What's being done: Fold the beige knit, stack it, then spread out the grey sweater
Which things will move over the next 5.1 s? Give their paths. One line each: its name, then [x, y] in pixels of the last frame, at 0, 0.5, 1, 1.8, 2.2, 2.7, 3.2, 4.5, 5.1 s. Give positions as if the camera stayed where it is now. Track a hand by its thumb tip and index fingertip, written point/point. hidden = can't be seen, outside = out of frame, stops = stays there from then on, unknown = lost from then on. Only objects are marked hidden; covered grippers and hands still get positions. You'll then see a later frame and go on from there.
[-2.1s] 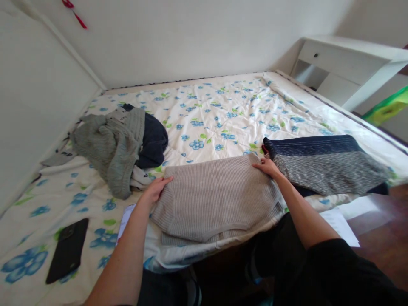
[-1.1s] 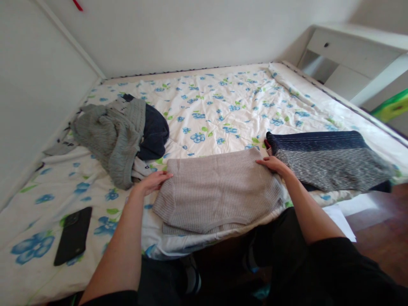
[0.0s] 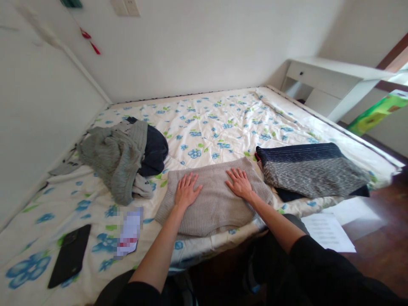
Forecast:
beige ribbed knit sweater: [214, 196] [211, 195] [213, 202] [215, 209] [214, 208] [218, 203] [213, 207] stops
left hand: [200, 186]/[196, 175] [175, 202]/[165, 193] [170, 227]/[167, 220] [192, 199]/[194, 188] [188, 189]/[183, 180] stops
right hand: [226, 181]/[227, 171] [249, 181]/[256, 173] unknown

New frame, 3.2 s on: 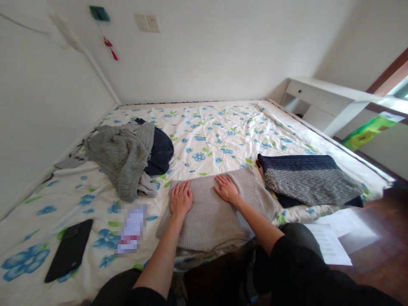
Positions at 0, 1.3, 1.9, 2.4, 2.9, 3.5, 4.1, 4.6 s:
right hand: [214, 186]/[214, 177] [253, 166]/[254, 165] [240, 166]/[238, 161] [205, 186]/[208, 176] [232, 179]/[233, 172] [241, 174]/[245, 167] [232, 179]/[234, 171] [244, 180]/[248, 172]

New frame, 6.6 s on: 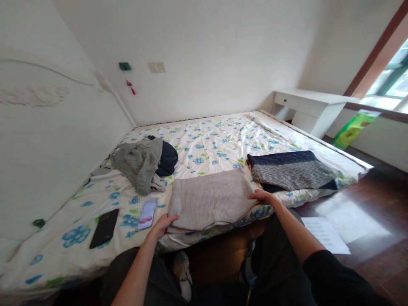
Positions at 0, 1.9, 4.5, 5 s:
beige ribbed knit sweater: [212, 199] [292, 166] stops
grey cable-knit sweater: [139, 162] [139, 162] [211, 211] [210, 211]
left hand: [183, 215]/[178, 213] [252, 194]/[248, 190] [198, 198]/[194, 197] [194, 209]/[191, 207]
right hand: [244, 198]/[249, 195] [321, 183]/[323, 183] [230, 193]/[227, 190] [232, 175]/[231, 174]

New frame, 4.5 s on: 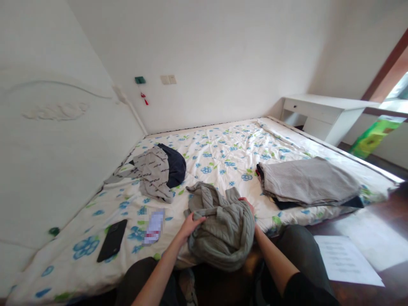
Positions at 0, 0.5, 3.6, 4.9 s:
grey cable-knit sweater: [220, 225] [219, 226] [208, 189] [212, 207]
left hand: [207, 213]/[203, 211] [203, 225]/[199, 221] [159, 127]/[152, 134] [179, 238]/[174, 243]
right hand: [240, 206]/[237, 202] [242, 187]/[241, 186] [243, 110]/[255, 113] [279, 191]/[282, 192]

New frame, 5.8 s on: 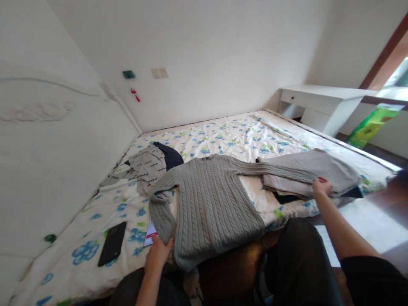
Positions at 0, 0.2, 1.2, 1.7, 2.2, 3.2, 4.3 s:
right hand: [313, 182]/[315, 179] [288, 184]/[287, 182] [262, 205]/[261, 205] [256, 219]/[261, 216] [266, 195]/[268, 193] [285, 144]/[290, 141] [235, 182]/[234, 176]

